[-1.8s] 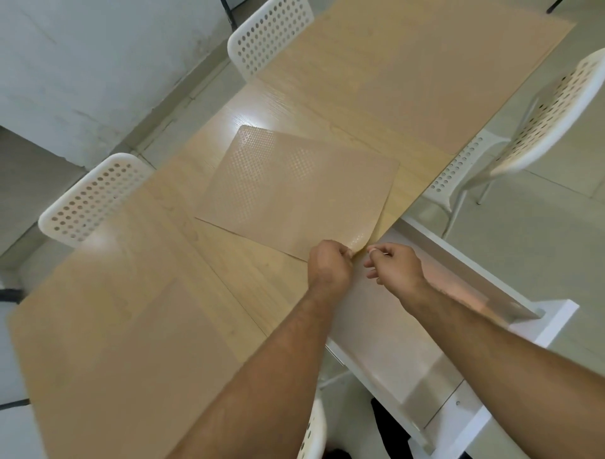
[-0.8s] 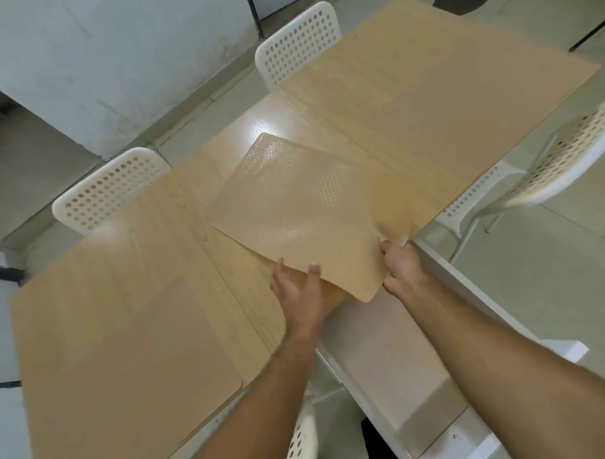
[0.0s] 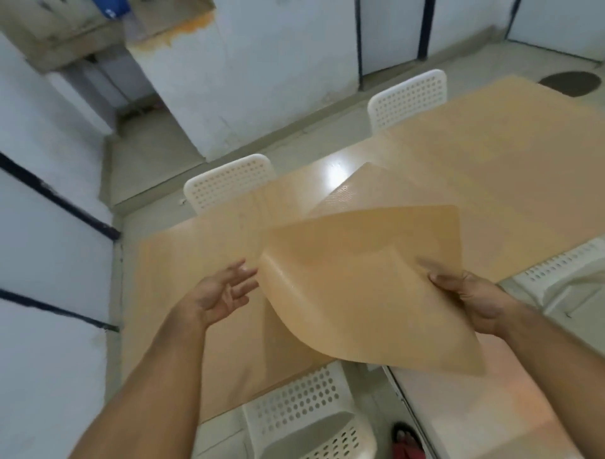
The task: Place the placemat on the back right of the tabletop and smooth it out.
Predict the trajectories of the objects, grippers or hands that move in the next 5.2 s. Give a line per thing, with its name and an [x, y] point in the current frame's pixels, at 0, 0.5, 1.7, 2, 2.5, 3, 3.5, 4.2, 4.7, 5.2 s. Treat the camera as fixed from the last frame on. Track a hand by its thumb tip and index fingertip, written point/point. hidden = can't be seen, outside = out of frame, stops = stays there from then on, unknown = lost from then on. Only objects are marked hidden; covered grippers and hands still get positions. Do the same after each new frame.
tan textured placemat: [369, 284] [194, 343] [12, 328] [34, 277] [92, 189] [161, 135] [175, 167] [179, 224] [188, 233] [187, 236]
left hand: [248, 269]/[250, 260] [147, 368]/[162, 367] outside outside [57, 182]/[61, 180] [152, 114]/[154, 113] [216, 135]/[218, 135] [240, 205]/[254, 205] [248, 218]/[267, 219] [228, 227]/[254, 228]
right hand: [429, 276]/[416, 265] [231, 316]/[215, 302] [81, 293]/[76, 287] [91, 251]/[88, 247] [129, 186]/[132, 185] [184, 151]/[186, 151] [161, 211]/[168, 214] [140, 260]/[137, 274] [152, 262]/[136, 282] [170, 255]/[156, 282]

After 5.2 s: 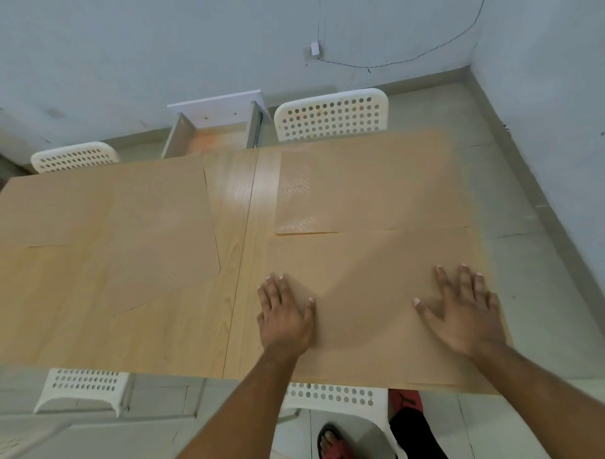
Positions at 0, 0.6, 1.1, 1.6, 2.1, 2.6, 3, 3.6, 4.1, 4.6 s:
left hand: [311, 296]/[277, 274] [311, 296]/[279, 274] [314, 296]/[282, 273] [358, 281]/[331, 254] [402, 287]/[378, 259] [421, 343]/[407, 308] [327, 312]/[302, 279] [323, 309]/[299, 279] [331, 316]/[315, 288] [327, 271]/[316, 249]
right hand: [418, 298]/[442, 265] [420, 298]/[444, 267] [424, 298]/[448, 267] [426, 271]/[449, 241] [428, 288]/[451, 262] [430, 333]/[451, 300] [431, 332]/[452, 299] [333, 279]/[343, 250] [339, 276]/[343, 249] [339, 273]/[345, 249]

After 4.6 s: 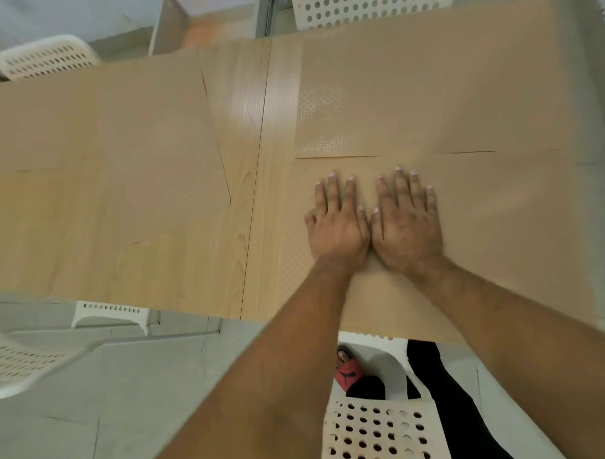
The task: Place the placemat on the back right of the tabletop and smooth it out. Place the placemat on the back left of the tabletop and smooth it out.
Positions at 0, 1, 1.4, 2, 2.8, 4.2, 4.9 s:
tan textured placemat: [163, 147] [163, 147] [163, 147] [163, 147] [159, 149] [161, 153] [150, 155]
left hand: [362, 205]/[348, 178] [368, 202]/[341, 171] [261, 259]/[237, 223] [99, 291]/[88, 259] [144, 242]/[144, 186] [113, 214]/[133, 188] [36, 137]/[55, 140]
right hand: [377, 209]/[385, 178] [480, 205]/[518, 171] [289, 254]/[311, 210] [128, 270]/[157, 236] [158, 225]/[176, 211] [161, 204]/[167, 204] [138, 189]/[158, 187]

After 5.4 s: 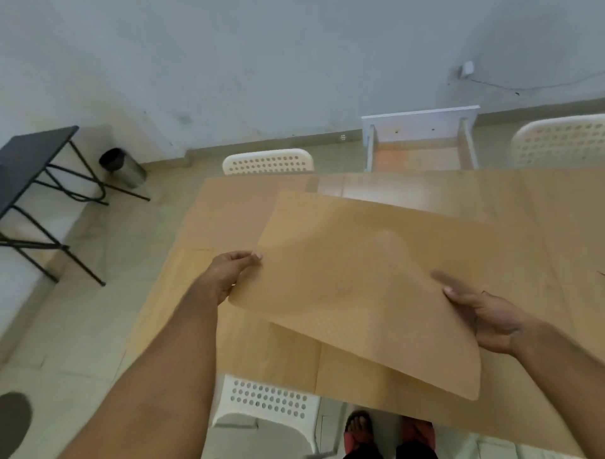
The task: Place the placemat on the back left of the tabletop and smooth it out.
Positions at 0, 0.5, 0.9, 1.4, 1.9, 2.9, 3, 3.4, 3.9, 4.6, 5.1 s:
tan textured placemat: [369, 284] [277, 329] [190, 381] [167, 396] [198, 338] [215, 308] [213, 308] stops
left hand: [264, 257]/[259, 258] [168, 337]/[166, 343] [62, 403]/[62, 407] [49, 396]/[49, 396] [106, 321]/[110, 316] [157, 305]/[148, 288] [160, 305]/[150, 288] [161, 307]/[150, 290] [162, 307]/[150, 290] [237, 297]/[237, 272] [242, 302]/[242, 275]
right hand: [444, 294]/[428, 287] [349, 314]/[342, 314] [258, 367]/[264, 360] [229, 387]/[257, 368] [250, 329]/[280, 316] [247, 307]/[272, 287] [239, 308]/[265, 287] [234, 306]/[264, 286] [233, 305]/[264, 285] [255, 273]/[279, 254] [258, 283]/[282, 264]

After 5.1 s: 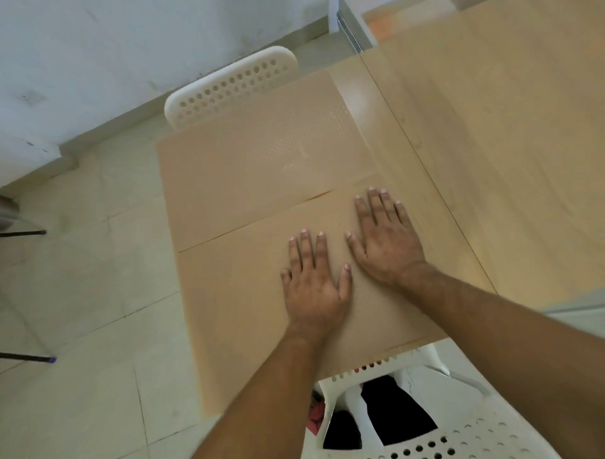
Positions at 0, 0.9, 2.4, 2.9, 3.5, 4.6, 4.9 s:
left hand: [344, 265]/[316, 234] [360, 320]/[333, 280] [209, 358]/[191, 330] [238, 268]/[215, 246] [249, 291]/[236, 262] [266, 281]/[252, 256] [264, 287]/[246, 264]
right hand: [350, 231]/[363, 195] [379, 300]/[391, 259] [264, 336]/[264, 295] [252, 285]/[256, 249] [256, 275]/[259, 246] [317, 312]/[323, 268] [317, 310]/[325, 263]

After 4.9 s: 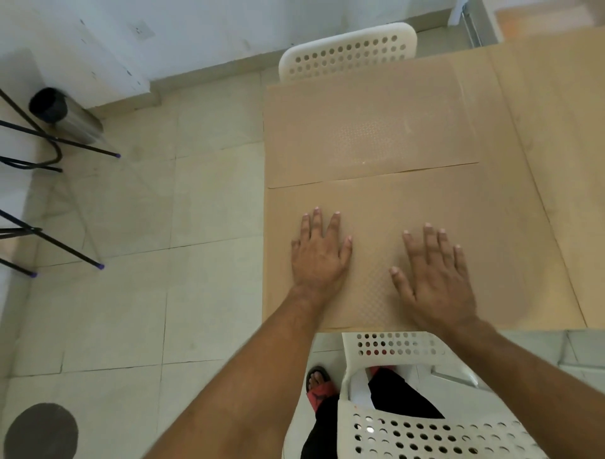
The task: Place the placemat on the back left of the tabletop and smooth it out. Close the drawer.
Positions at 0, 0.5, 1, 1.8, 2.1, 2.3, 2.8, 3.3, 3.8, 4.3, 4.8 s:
white drawer: [539, 17] [539, 17] [539, 17] [539, 17] [539, 17] [539, 17] [539, 17] [539, 17] [539, 17] [546, 23] [550, 56]
left hand: [347, 235]/[333, 212] [166, 244]/[148, 208] outside outside outside outside outside outside outside outside outside
right hand: [397, 265]/[412, 229] [187, 227]/[203, 176] outside outside outside outside outside outside outside outside outside/[533, 2]

